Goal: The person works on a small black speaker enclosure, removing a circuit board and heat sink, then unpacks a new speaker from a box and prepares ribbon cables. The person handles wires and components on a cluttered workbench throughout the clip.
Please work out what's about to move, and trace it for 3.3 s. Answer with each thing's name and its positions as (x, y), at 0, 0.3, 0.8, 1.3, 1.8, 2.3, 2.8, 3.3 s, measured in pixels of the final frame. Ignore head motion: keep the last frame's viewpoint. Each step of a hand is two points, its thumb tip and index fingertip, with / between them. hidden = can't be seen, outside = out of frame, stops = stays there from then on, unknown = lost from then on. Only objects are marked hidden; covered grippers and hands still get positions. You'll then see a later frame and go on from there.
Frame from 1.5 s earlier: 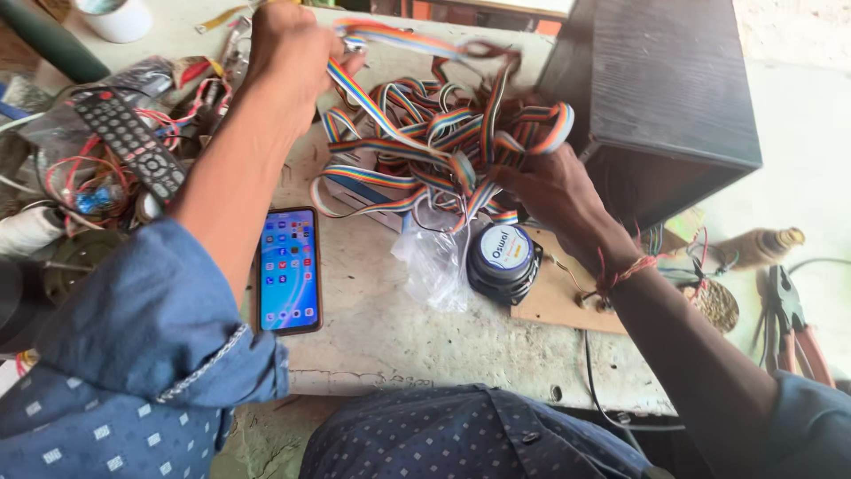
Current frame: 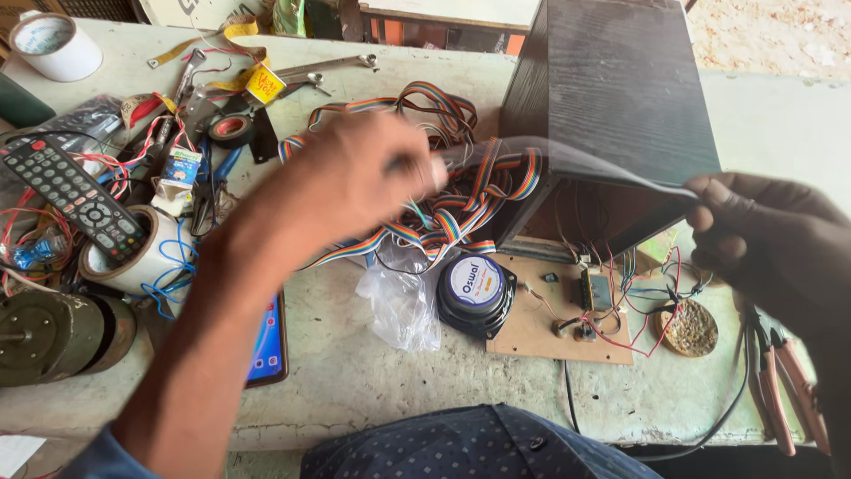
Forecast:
thin purple-white wire strip: (572, 157) (602, 228) (580, 219) (551, 179) (531, 186) (441, 129) (416, 118) (403, 144)
left hand: (434, 181)/(411, 184) (515, 262)/(514, 250) (521, 180)/(509, 181) (536, 179)/(538, 189) (511, 181)/(504, 191) (360, 128)/(372, 137) (404, 142)/(417, 154) (397, 168)/(405, 177)
right hand: (717, 190)/(690, 199) (715, 193)/(683, 212) (676, 258)/(662, 272) (566, 192)/(552, 189) (553, 194)/(534, 214) (572, 216)/(505, 259) (448, 174)/(436, 159) (457, 205)/(458, 197)

